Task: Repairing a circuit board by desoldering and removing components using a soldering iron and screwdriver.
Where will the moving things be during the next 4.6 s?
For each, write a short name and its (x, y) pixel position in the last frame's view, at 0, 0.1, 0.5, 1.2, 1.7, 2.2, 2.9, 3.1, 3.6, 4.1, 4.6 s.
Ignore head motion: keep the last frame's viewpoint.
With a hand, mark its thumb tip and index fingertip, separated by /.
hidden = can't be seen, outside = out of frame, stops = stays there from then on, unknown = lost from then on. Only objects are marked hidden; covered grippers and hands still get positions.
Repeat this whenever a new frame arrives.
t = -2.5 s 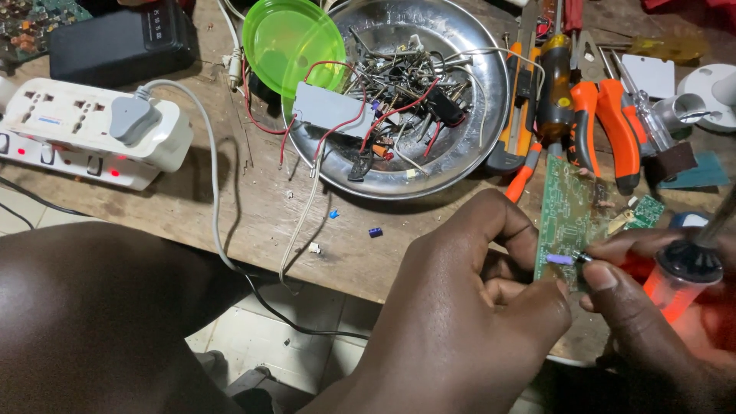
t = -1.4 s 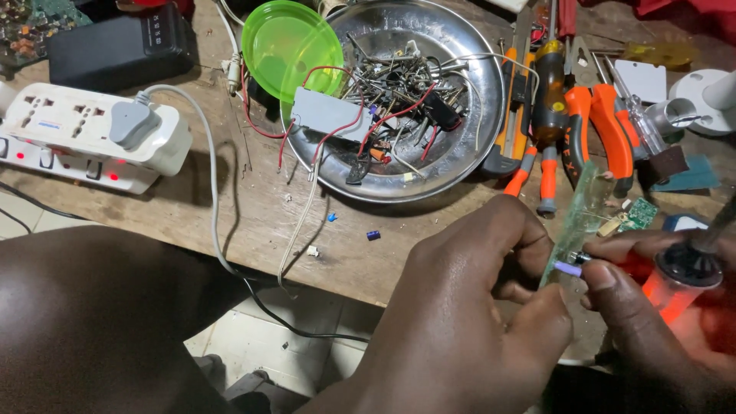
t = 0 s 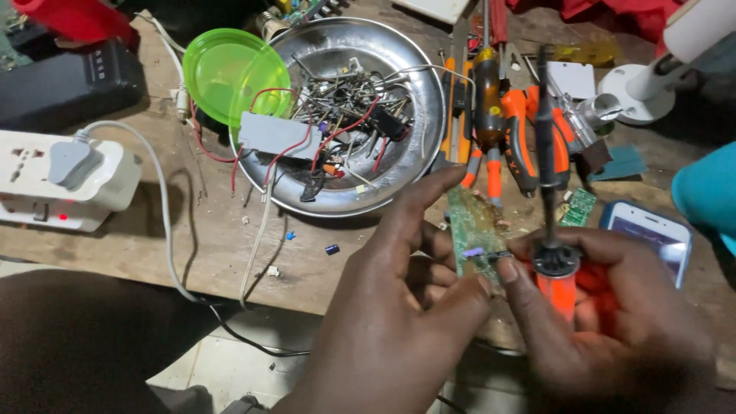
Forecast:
green circuit board: (475, 236) (475, 238) (480, 238) (479, 236) (480, 242) (498, 253) (477, 232) (480, 238) (482, 223) stops
soldering iron with glowing red handle: (554, 260) (544, 258) (542, 259) (551, 265) (549, 269) (578, 259) (609, 249) (611, 249) (613, 249) (606, 251) (600, 253)
small black capacitor: (498, 256) (494, 254) (493, 255) (495, 238) (495, 245) (502, 264) (514, 266) (517, 265) (521, 263) (517, 264) (512, 266)
left hand: (482, 294)/(466, 176) (474, 292)/(479, 198) (469, 293)/(480, 192) (477, 269)/(472, 184) (481, 272)/(472, 190) (467, 284)/(493, 212) (427, 254)/(440, 211) (422, 258)/(431, 233) (505, 294)/(506, 278) (500, 289)/(500, 278) (498, 289)/(495, 279)
right hand: (513, 282)/(541, 250) (509, 266)/(547, 241) (506, 283)/(533, 249) (507, 313)/(534, 244) (507, 323)/(529, 247) (527, 288)/(547, 257) (546, 282)/(564, 252) (546, 284)/(563, 249) (554, 281)/(561, 250) (549, 287)/(554, 253) (544, 286)/(552, 257)

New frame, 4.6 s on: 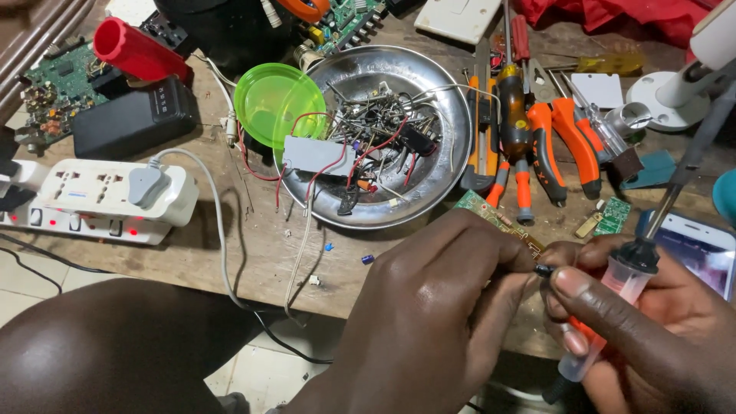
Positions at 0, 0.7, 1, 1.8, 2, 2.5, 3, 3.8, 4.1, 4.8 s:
green circuit board: (499, 222) (499, 222) (499, 222) (499, 222) (499, 222) (499, 222) (494, 251) (511, 257) (511, 251) (534, 235)
soldering iron with glowing red handle: (635, 258) (638, 256) (649, 255) (651, 261) (648, 263) (649, 261) (593, 269) (573, 261) (579, 259) (621, 268)
small black capacitor: (543, 271) (542, 269) (548, 267) (544, 270) (542, 271) (540, 269) (518, 273) (517, 268) (518, 267) (542, 255)
left hand: (519, 285)/(515, 274) (520, 282)/(513, 272) (522, 282)/(519, 253) (520, 283)/(522, 266) (518, 283)/(519, 267) (521, 278)/(523, 262) (461, 274)/(445, 250) (467, 271)/(469, 213) (481, 262)/(466, 204) (506, 275)/(512, 223)
right hand: (576, 291)/(584, 262) (575, 287)/(589, 259) (584, 289)/(596, 260) (573, 295)/(598, 263) (572, 293)/(599, 268) (575, 291)/(597, 270) (550, 279)/(576, 257) (537, 284)/(538, 268) (538, 285)/(543, 262) (562, 276)/(595, 253)

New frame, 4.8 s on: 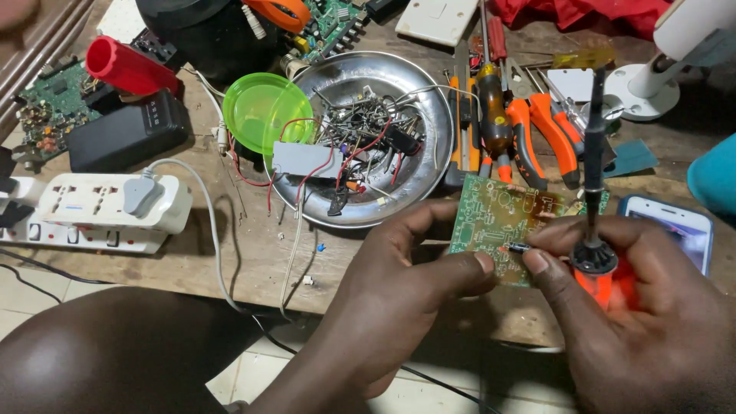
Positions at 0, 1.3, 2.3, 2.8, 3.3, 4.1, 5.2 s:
green circuit board: (506, 228) (508, 228) (483, 242) (479, 237) (482, 242) (487, 259) (489, 254)
soldering iron with glowing red handle: (592, 256) (600, 257) (607, 253) (589, 249) (593, 254) (617, 242) (638, 246)
small black capacitor: (519, 247) (515, 252) (507, 238) (501, 235) hidden hidden hidden
left hand: (481, 267)/(489, 217) (494, 270)/(504, 218) (471, 252)/(443, 203) (471, 254)/(439, 191) (463, 247)/(440, 201) (461, 241)/(426, 228) (482, 279)/(476, 233)
right hand: (537, 267)/(567, 243) (536, 267)/(571, 245) (538, 274)/(575, 248) (528, 289)/(554, 260) (539, 286)/(563, 252) (557, 269)/(563, 254) (567, 268)/(585, 257)

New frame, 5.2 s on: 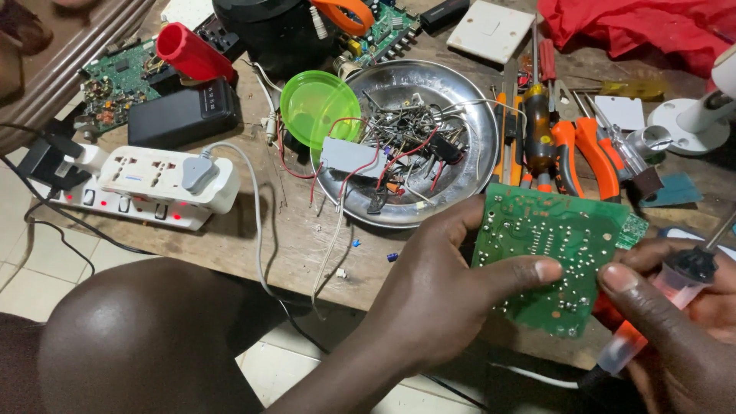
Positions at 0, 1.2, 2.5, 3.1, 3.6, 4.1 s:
green circuit board: (545, 259) (540, 257) (542, 258) (543, 259) (539, 257) (457, 184)
soldering iron with glowing red handle: (689, 267) (657, 276) (667, 270) (671, 270) (670, 274) (632, 280)
left hand: (545, 279)/(533, 239) (537, 273)/(537, 251) (541, 275)/(538, 251) (543, 278)/(538, 253) (532, 266)/(530, 239) (459, 197)/(456, 166)
right hand: (613, 282)/(632, 273) (583, 290)/(609, 269) (591, 288)/(616, 262) (593, 289)/(620, 263) (600, 289)/(623, 263) (590, 306)/(594, 256)

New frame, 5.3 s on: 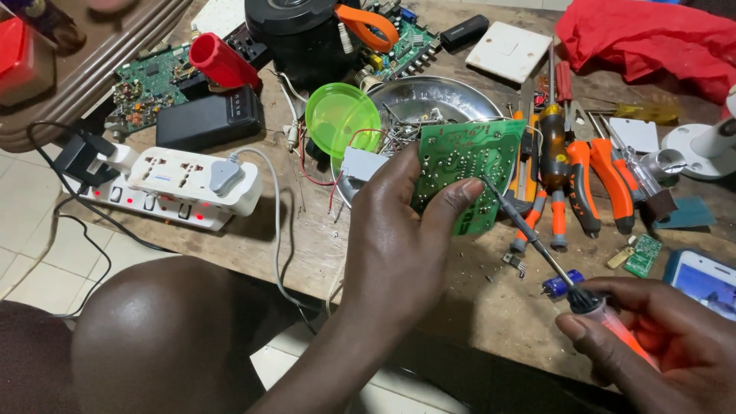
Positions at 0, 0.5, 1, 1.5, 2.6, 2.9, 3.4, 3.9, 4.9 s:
green circuit board: (467, 176) (466, 176) (464, 163) (469, 154) (491, 150) (497, 150) (500, 151) (503, 152) (482, 155)
soldering iron with glowing red handle: (584, 301) (577, 298) (555, 300) (549, 300) (560, 301) (563, 308) (565, 307) (563, 309) (572, 299)
left hand: (470, 192)/(467, 172) (463, 190)/(464, 177) (460, 184)/(457, 167) (461, 188)/(463, 157) (466, 190)/(474, 149) (468, 196)/(480, 155) (465, 198)/(481, 150) (475, 194)/(487, 158) (476, 181)/(482, 155)
right hand: (575, 331)/(587, 292) (564, 325)/(575, 287) (541, 330)/(554, 293) (539, 334)/(547, 301) (546, 318)/(558, 284) (550, 340)/(538, 310) (547, 334)/(544, 313) (548, 336)/(542, 315) (555, 320)/(569, 279)

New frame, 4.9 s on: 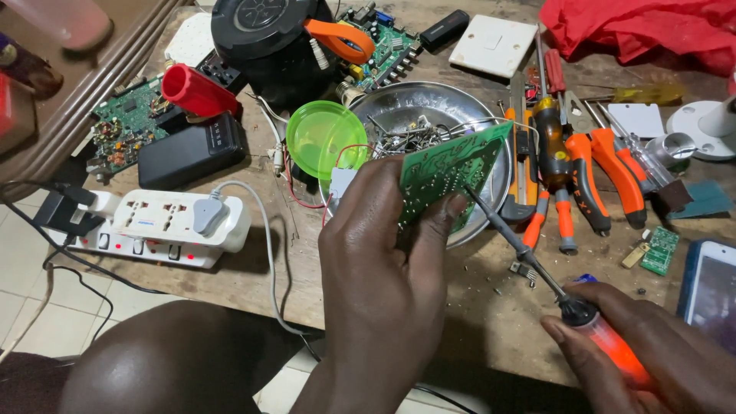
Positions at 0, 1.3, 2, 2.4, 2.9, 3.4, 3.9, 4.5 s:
green circuit board: (452, 179) (433, 186) (431, 187) (434, 192) (433, 194) (429, 185) (440, 182) (453, 178)
left hand: (449, 208)/(451, 180) (451, 208)/(446, 180) (452, 207)/(446, 172) (444, 204)/(447, 179) (436, 202)/(443, 176) (436, 199)/(441, 165) (441, 202)/(443, 189) (448, 207)/(447, 188)
right hand: (560, 336)/(572, 290) (552, 327)/(574, 297) (555, 327)/(577, 295) (559, 329)/(581, 297) (566, 345)/(581, 288) (559, 350)/(558, 301) (552, 337)/(568, 295) (557, 353)/(544, 307)

